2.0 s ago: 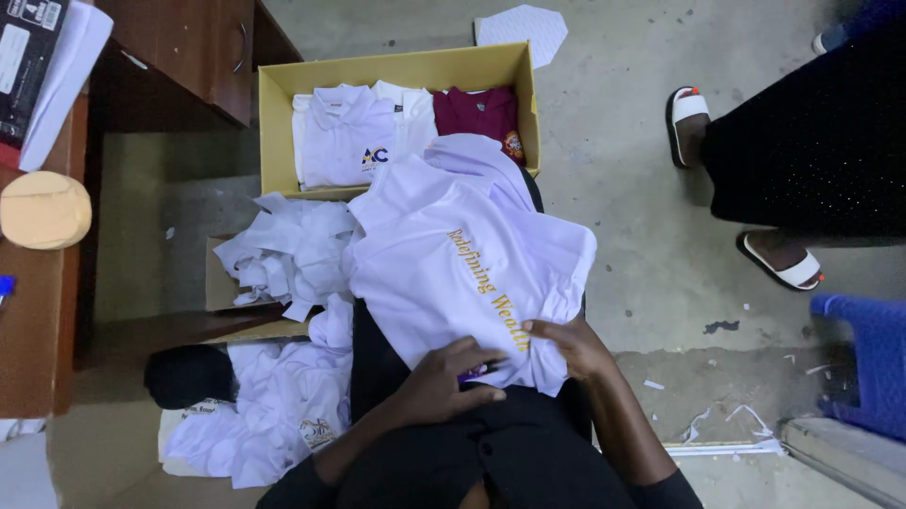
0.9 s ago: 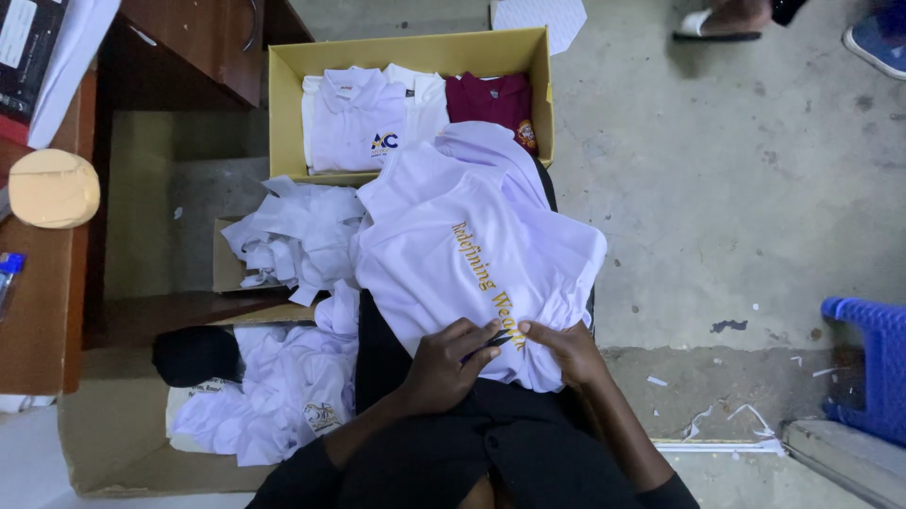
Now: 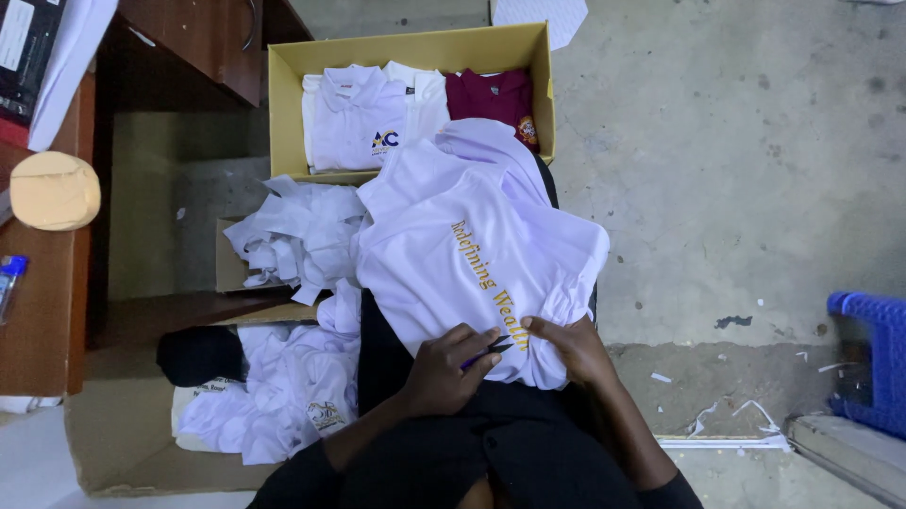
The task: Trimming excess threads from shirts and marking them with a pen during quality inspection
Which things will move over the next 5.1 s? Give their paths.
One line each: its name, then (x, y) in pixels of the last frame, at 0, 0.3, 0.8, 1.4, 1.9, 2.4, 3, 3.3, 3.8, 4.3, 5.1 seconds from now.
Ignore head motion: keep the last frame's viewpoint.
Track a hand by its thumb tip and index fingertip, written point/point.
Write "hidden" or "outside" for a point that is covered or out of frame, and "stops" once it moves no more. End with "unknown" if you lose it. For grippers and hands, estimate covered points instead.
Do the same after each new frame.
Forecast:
small purple thread snips: (488, 351) (490, 350) (495, 342) (494, 340) (494, 342) (495, 340) (491, 355) (493, 354) (498, 347) (507, 363) (493, 342)
left hand: (498, 357)/(500, 329) (499, 357)/(501, 329) (500, 347)/(506, 328) (496, 346)/(501, 328) (495, 348)/(501, 330) (497, 347)/(502, 331) (501, 363)/(504, 336) (502, 362)/(505, 335) (502, 352)/(507, 337) (513, 370)/(519, 352) (491, 352)/(505, 345)
right hand: (523, 321)/(531, 290) (521, 321)/(530, 288) (517, 328)/(531, 287) (510, 330)/(529, 286) (512, 330)/(530, 288) (516, 330)/(531, 289) (521, 321)/(535, 290) (521, 321)/(533, 291) (516, 325)/(535, 288) (519, 304)/(503, 315) (570, 256)/(583, 258)

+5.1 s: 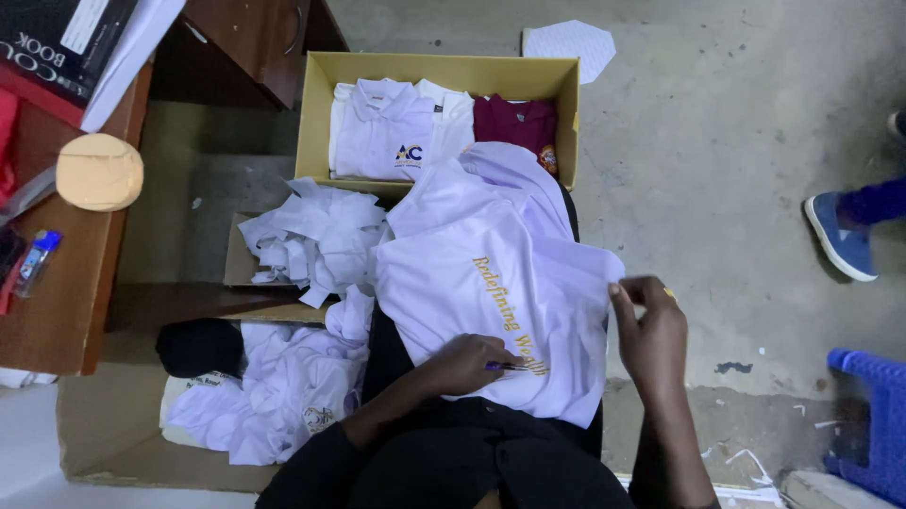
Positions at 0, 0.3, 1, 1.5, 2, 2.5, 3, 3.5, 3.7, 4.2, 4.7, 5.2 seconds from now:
white embroidered polo shirt: (498, 283) (488, 281) (503, 276) (502, 274) (502, 277) (504, 278) (499, 281) (503, 287) (499, 291) (499, 239) (516, 268) (503, 266)
small purple thread snips: (507, 365) (503, 367) (522, 338) (521, 332) (521, 332) (519, 328) (507, 322) (443, 257) (422, 237) (361, 308) (591, 443) (550, 388)
left hand: (504, 375)/(519, 370) (509, 373)/(518, 368) (522, 342)/(528, 304) (521, 340)/(524, 306) (522, 339)/(526, 306) (520, 334)/(527, 304) (512, 331)/(512, 299) (471, 279)/(478, 267) (443, 249)/(441, 239) (422, 315)/(444, 300) (587, 428)/(611, 449) (449, 328)/(465, 315)
right hand: (596, 289)/(607, 293) (489, 270)/(511, 269) (561, 278)/(545, 287) (558, 274)/(540, 283) (555, 276)/(535, 284) (553, 283)/(532, 290) (554, 294)/(536, 291) (514, 379)/(534, 389) (537, 281)/(535, 281) (530, 268)/(536, 260) (547, 328)/(542, 342) (572, 324)/(573, 318)

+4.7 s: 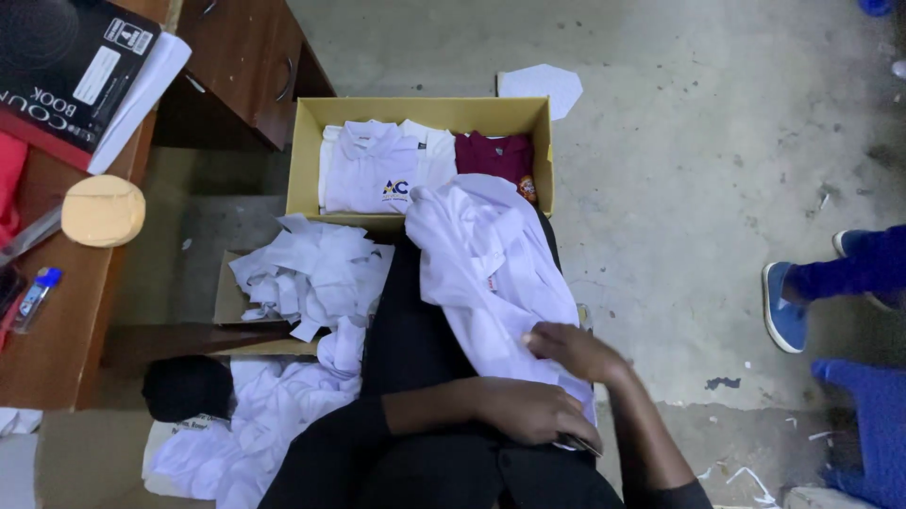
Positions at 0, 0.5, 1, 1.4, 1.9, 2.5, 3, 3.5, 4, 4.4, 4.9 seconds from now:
small purple thread snips: (578, 444) (535, 395) (498, 353) (494, 319) (489, 284) (482, 295) (526, 226) (503, 275) (476, 331) (419, 306) (495, 331)
left hand: (572, 430)/(596, 448) (436, 344)/(450, 331) (495, 358)/(512, 354) (484, 359)/(494, 360) (495, 299)/(493, 284) (492, 302)/(487, 277) (532, 238)/(532, 233) (512, 360)/(524, 354) (467, 333)/(477, 322) (431, 319)/(414, 273) (494, 347)/(494, 314)
right hand: (529, 338)/(525, 352) (551, 332)/(552, 326) (539, 333)/(535, 324) (517, 301)/(541, 280) (518, 295)/(519, 297) (513, 296)/(514, 295) (531, 301)/(510, 308) (551, 281)/(535, 278) (583, 312)/(564, 287) (541, 334)/(539, 300) (544, 327)/(540, 309)

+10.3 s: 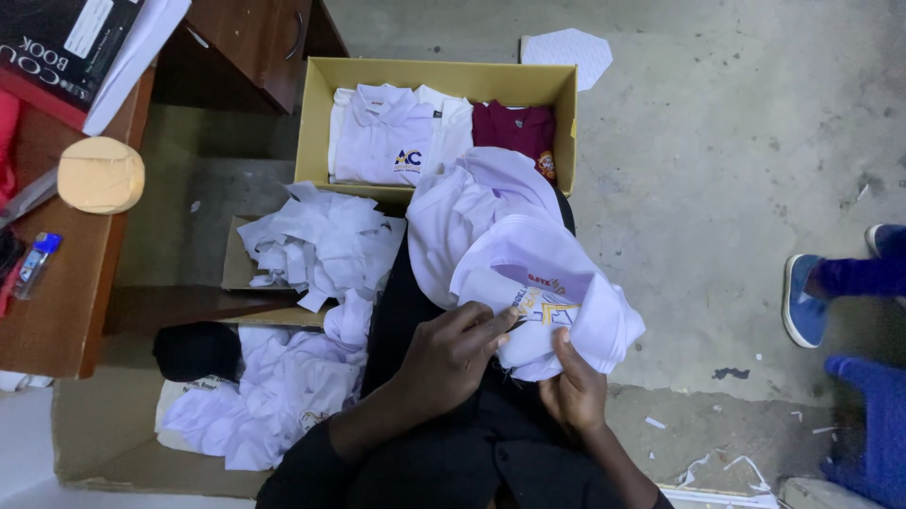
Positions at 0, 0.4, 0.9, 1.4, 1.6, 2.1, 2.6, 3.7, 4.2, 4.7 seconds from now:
small purple thread snips: (510, 324) (509, 322) (510, 321) (513, 323) (515, 320) (515, 324) (517, 326) (506, 357) (509, 325) (481, 308)
left hand: (502, 336)/(516, 310) (501, 332)/(513, 308) (500, 332)/(512, 313) (504, 334)/(516, 312) (502, 332)/(518, 313) (505, 333)/(517, 312) (506, 334)/(518, 312) (509, 366)/(501, 359) (527, 324)/(545, 298) (516, 314)/(514, 313)
right hand: (561, 329)/(556, 305) (563, 327)/(558, 301) (564, 326)/(560, 301) (566, 326)/(562, 300) (567, 326)/(563, 298) (568, 327)/(563, 301) (568, 328)/(563, 305) (549, 360)/(552, 325) (586, 302)/(552, 286) (599, 306)/(546, 293)

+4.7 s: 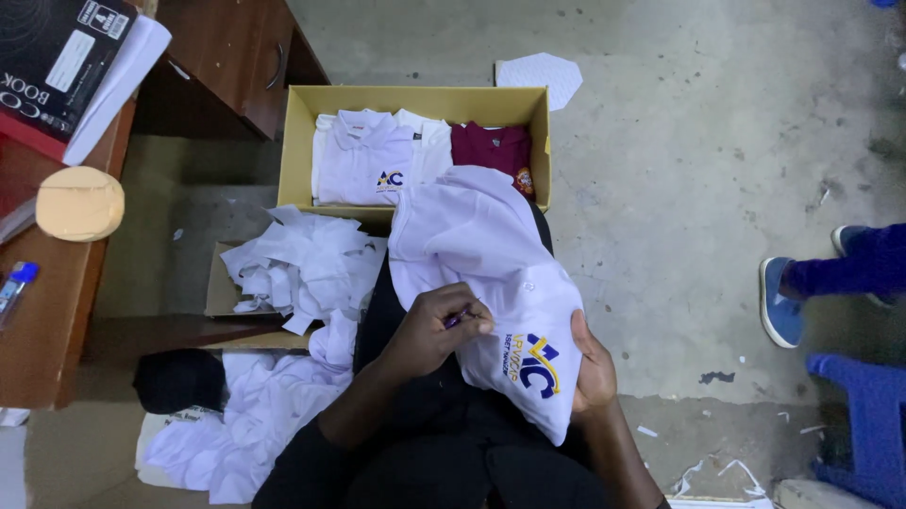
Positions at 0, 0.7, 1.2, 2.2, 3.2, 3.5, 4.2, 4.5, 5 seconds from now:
small purple thread snips: (459, 318) (492, 295) (505, 331) (503, 331) (503, 333) (512, 337) (514, 347) stops
left hand: (492, 322)/(491, 321) (504, 295)/(490, 280) (500, 348)/(498, 314) (499, 345)/(499, 312) (498, 345)/(499, 313) (505, 348)/(506, 318) (510, 362)/(513, 330) stops
right hand: (573, 311)/(522, 301) (559, 322)/(507, 302) (589, 314)/(521, 290) (588, 318)/(524, 291) (589, 319)/(523, 294) (583, 318)/(540, 294) (592, 318)/(555, 304) (591, 320)/(561, 308) (589, 319)/(558, 312)

